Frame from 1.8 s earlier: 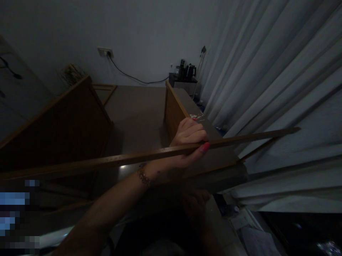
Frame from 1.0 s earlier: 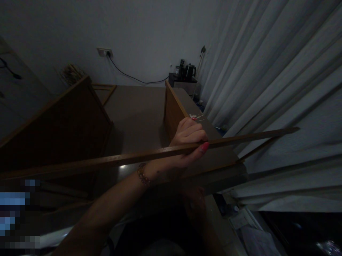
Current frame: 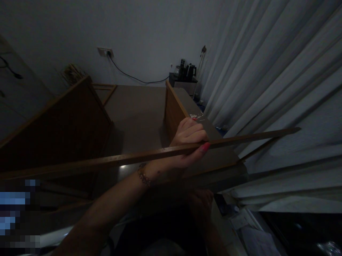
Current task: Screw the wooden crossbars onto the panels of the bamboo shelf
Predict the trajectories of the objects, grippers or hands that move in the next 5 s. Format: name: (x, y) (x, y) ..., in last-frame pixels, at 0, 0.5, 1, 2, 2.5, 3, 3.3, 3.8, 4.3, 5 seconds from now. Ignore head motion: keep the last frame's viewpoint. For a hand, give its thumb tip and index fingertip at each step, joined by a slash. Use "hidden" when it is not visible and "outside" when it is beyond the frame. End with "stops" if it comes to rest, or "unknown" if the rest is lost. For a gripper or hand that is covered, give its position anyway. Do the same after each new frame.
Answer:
right hand: (190, 196)/(187, 196) (188, 195)/(189, 197) (186, 195)/(187, 197) (185, 194)/(187, 203) (185, 195)/(184, 202) (185, 194)/(182, 201) (184, 194)/(181, 201) (182, 197)/(181, 197) (181, 199)/(179, 196) (183, 197)/(179, 196)

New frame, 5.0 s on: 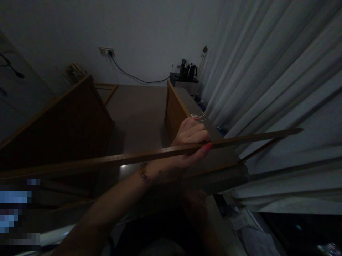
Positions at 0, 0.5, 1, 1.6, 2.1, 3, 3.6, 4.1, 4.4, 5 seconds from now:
right hand: (184, 197)/(180, 196) (189, 195)/(184, 190) (191, 195)/(187, 190) (187, 195)/(188, 191) (187, 198)/(186, 197) (187, 196)/(186, 193) (186, 195)/(187, 201) (185, 194)/(185, 201) (185, 195)/(185, 201) (185, 195)/(184, 194)

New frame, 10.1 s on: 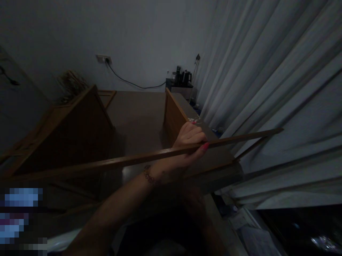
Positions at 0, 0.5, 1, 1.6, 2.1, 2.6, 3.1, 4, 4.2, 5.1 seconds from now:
right hand: (184, 196)/(181, 195) (184, 196)/(179, 194) (186, 195)/(180, 191) (191, 193)/(184, 186) (190, 191)/(187, 188) (191, 193)/(190, 194) (188, 193)/(187, 197) (187, 193)/(182, 193) (186, 194)/(180, 193) (190, 193)/(181, 191)

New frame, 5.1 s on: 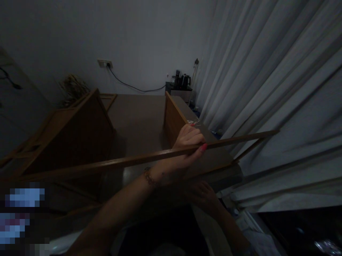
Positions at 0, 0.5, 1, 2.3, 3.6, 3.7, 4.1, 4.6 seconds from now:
right hand: (190, 195)/(180, 192) (190, 194)/(181, 193) (187, 193)/(181, 192) (184, 197)/(182, 193) (183, 196)/(181, 194) stops

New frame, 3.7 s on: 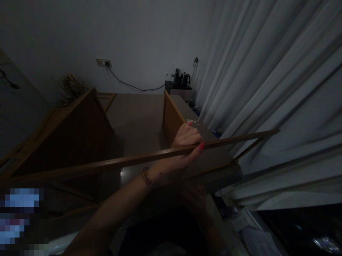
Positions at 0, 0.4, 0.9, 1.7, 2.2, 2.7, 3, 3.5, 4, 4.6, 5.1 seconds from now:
right hand: (183, 195)/(179, 193) (183, 195)/(180, 193) (180, 195)/(179, 193) (180, 195)/(180, 194) (182, 194)/(182, 192) (183, 193)/(182, 194) (184, 193)/(183, 194) (187, 193)/(185, 198) stops

